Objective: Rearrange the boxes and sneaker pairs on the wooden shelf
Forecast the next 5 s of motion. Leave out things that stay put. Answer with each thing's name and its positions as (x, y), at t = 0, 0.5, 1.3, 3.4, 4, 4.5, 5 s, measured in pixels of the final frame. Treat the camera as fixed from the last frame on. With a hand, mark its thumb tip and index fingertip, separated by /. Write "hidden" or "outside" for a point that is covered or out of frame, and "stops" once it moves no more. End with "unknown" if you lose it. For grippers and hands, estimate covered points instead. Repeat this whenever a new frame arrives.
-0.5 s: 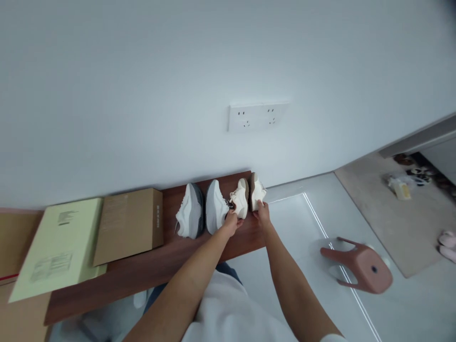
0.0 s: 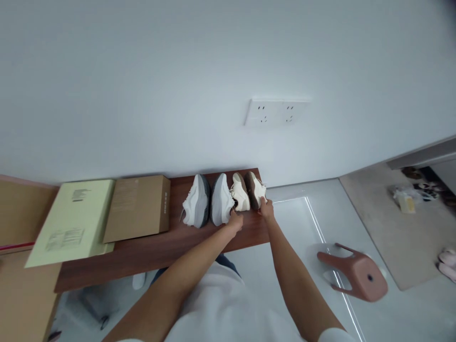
pale yellow shoebox: (74, 220) (74, 220) (74, 220) (86, 219) (88, 220) (79, 227) (67, 228)
left hand: (242, 216)/(240, 211) (143, 271)/(151, 260) (100, 254)/(103, 237) (56, 241)/(69, 237) (51, 244)/(73, 237) (29, 254)/(49, 252) (28, 258)/(42, 255)

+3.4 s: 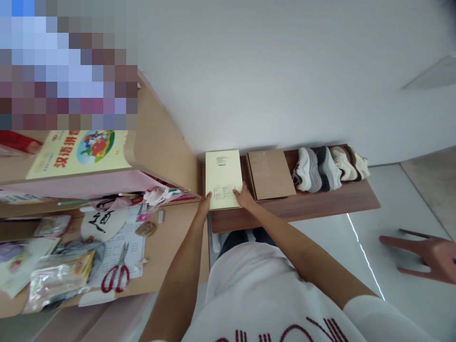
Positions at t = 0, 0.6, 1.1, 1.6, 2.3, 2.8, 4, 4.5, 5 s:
pale yellow shoebox: (224, 179) (225, 179) (226, 183) (227, 180) (228, 183) (236, 183) (226, 179) stops
left hand: (212, 192)/(212, 191) (213, 193)/(216, 192) (208, 196)/(211, 199) (219, 196)/(219, 197) (226, 203)/(221, 199) unknown
right hand: (234, 190)/(242, 182) (234, 190)/(243, 181) (239, 194)/(243, 186) (230, 196)/(237, 187) (239, 199)/(240, 188) (251, 198)/(252, 186) (239, 200)/(238, 195) (243, 200)/(239, 194) (257, 193)/(256, 187)

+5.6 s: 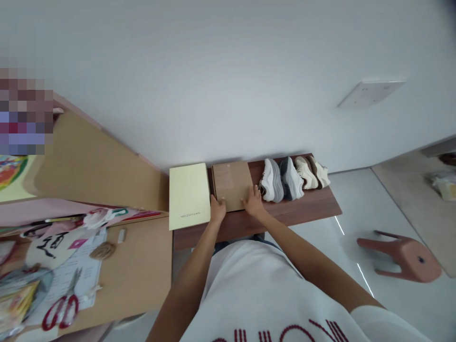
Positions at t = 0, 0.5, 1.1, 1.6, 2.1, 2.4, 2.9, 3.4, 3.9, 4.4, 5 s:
brown cardboard shoebox: (232, 185) (241, 181) (234, 181) (232, 186) (242, 184) (245, 181) (232, 182) stops
left hand: (225, 198)/(215, 194) (224, 193)/(224, 193) (227, 197)/(225, 194) (231, 200)/(224, 195) (226, 204)/(228, 206) (231, 204)/(230, 204) (223, 204)/(216, 200) (222, 205)/(214, 199) (229, 208)/(214, 200) (271, 199)/(262, 188) (273, 200)/(267, 192)
right hand: (240, 199)/(250, 186) (251, 193)/(260, 187) (237, 200)/(244, 188) (239, 205)/(242, 190) (260, 200)/(260, 187) (267, 197)/(264, 186) (251, 198)/(253, 186) (248, 199)/(248, 190) (250, 201)/(250, 195) (298, 186)/(294, 184) (297, 195)/(297, 194)

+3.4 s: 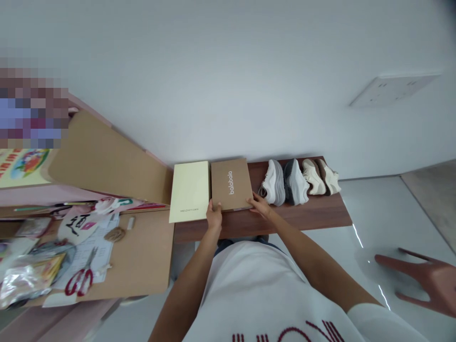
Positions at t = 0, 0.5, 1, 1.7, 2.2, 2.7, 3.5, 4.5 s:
white sneaker with gray sole: (274, 182) (274, 182) (274, 182) (272, 182) (272, 181) (267, 180) (263, 181) (263, 182)
white sneaker with gray sole: (296, 182) (296, 182) (296, 182) (293, 182) (292, 180) (288, 177) stops
left hand: (220, 204)/(213, 198) (226, 207)/(213, 198) (270, 202)/(262, 190) (274, 203)/(269, 195) (275, 203)/(270, 196) (275, 201)/(273, 196) (274, 201)/(271, 199) (301, 192)/(299, 181)
right hand: (246, 200)/(249, 191) (249, 203)/(250, 196) (300, 191)/(297, 188) (301, 200)/(301, 198) (299, 198)/(300, 199) (296, 197)/(294, 194) (288, 198)/(289, 197) (320, 188)/(319, 186)

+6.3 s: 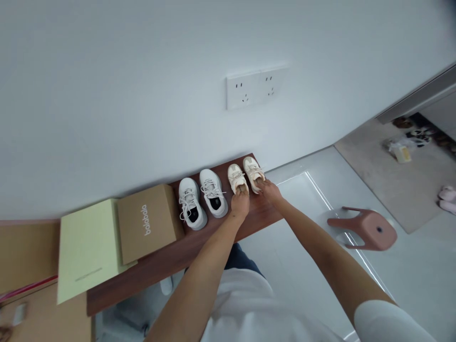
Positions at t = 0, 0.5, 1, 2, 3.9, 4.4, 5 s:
pale yellow shoebox: (90, 248) (90, 248) (90, 248) (90, 248) (90, 248) (87, 254) (82, 263)
left hand: (244, 198)/(246, 190) (242, 196)/(244, 190) (246, 192)/(247, 191) (187, 278)/(191, 275) (134, 268)/(131, 252) unknown
right hand: (260, 192)/(257, 190) (259, 193)/(256, 190) (259, 187)/(256, 183) (231, 251)/(229, 244) unknown

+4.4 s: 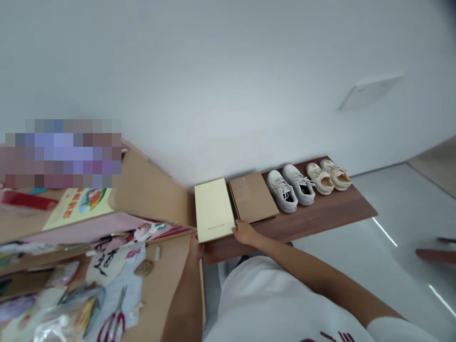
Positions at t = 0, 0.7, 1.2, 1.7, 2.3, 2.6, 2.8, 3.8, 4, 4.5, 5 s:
white sneaker with gray sole: (299, 184) (299, 184) (299, 184) (299, 184) (297, 180) (303, 182) (306, 183) (309, 181) stops
small cream sneaker: (320, 179) (320, 179) (320, 179) (320, 179) (320, 179) (320, 179) (320, 179) (331, 171) (327, 176) stops
small cream sneaker: (336, 175) (336, 175) (336, 175) (336, 175) (336, 175) (336, 175) (336, 175) (352, 169) (344, 172) stops

